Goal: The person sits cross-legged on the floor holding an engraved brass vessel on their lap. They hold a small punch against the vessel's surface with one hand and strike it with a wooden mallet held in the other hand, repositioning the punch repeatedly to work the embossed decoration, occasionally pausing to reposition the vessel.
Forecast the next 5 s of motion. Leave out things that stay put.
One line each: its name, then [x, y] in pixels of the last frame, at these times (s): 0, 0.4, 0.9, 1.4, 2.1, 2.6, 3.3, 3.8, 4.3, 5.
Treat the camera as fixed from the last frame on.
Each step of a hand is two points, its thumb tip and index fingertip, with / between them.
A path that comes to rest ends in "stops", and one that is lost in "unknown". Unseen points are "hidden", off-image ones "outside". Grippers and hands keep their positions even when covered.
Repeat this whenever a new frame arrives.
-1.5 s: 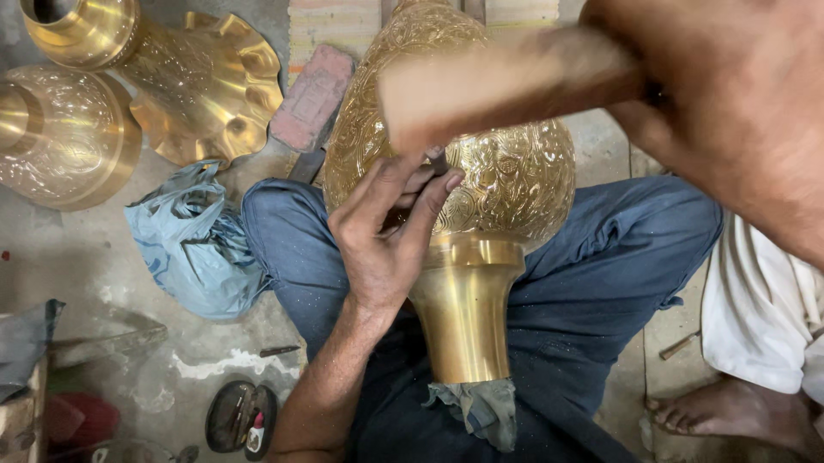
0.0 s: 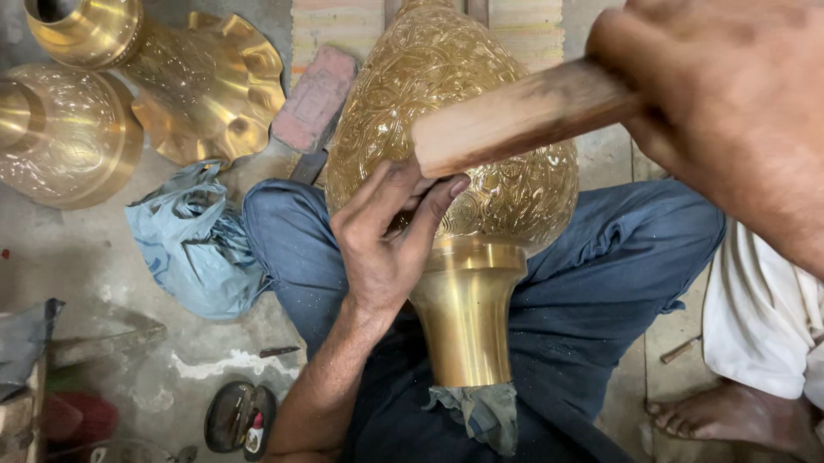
wooden mallet stick: [528, 116] [528, 123] [524, 127] [555, 78] [507, 102] [465, 100] [461, 141] [462, 140] [481, 149] [481, 165]
small metal punch: hidden hidden hidden [456, 167] [398, 186] [426, 194] hidden hidden hidden hidden
left hand: [453, 186]/[439, 150] [455, 186]/[440, 144] [455, 191]/[447, 160] [458, 195]/[448, 163] [427, 191]/[401, 164] [443, 199]/[418, 183] [438, 203]/[414, 188] [437, 209]/[420, 201] [441, 209]/[415, 201] [436, 213]/[408, 199]
right hand: [611, 109]/[602, 60] [606, 112]/[607, 58] [608, 124]/[604, 73] [610, 135]/[609, 77] [569, 109]/[583, 71] [550, 63]/[543, 32] [562, 88]/[542, 39] [573, 104]/[555, 60] [578, 86]/[561, 58] [575, 107]/[560, 69]

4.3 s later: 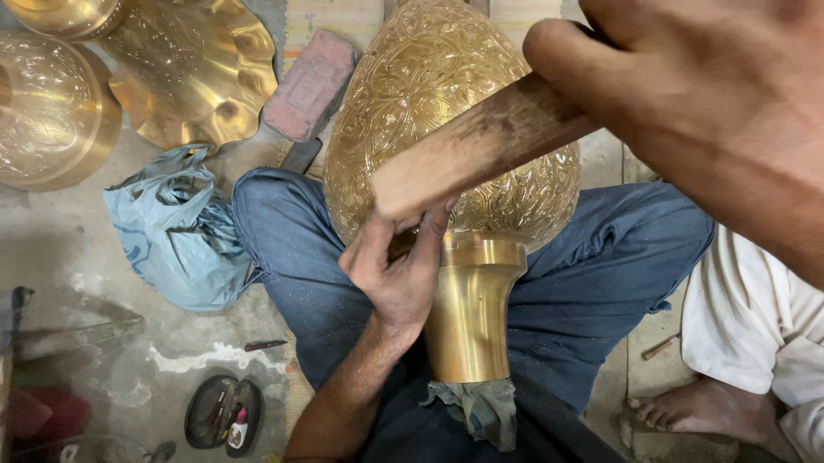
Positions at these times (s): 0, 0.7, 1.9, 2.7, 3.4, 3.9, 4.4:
wooden mallet stick: [489, 144] [488, 160] [467, 158] [457, 128] [455, 163] [456, 144] [456, 179]
right hand: [590, 85]/[577, 55] [586, 106]/[575, 66] [576, 115]/[571, 69] [593, 100]/[578, 68] [572, 114]/[574, 75] [581, 112]/[584, 74] [564, 135]/[568, 87]

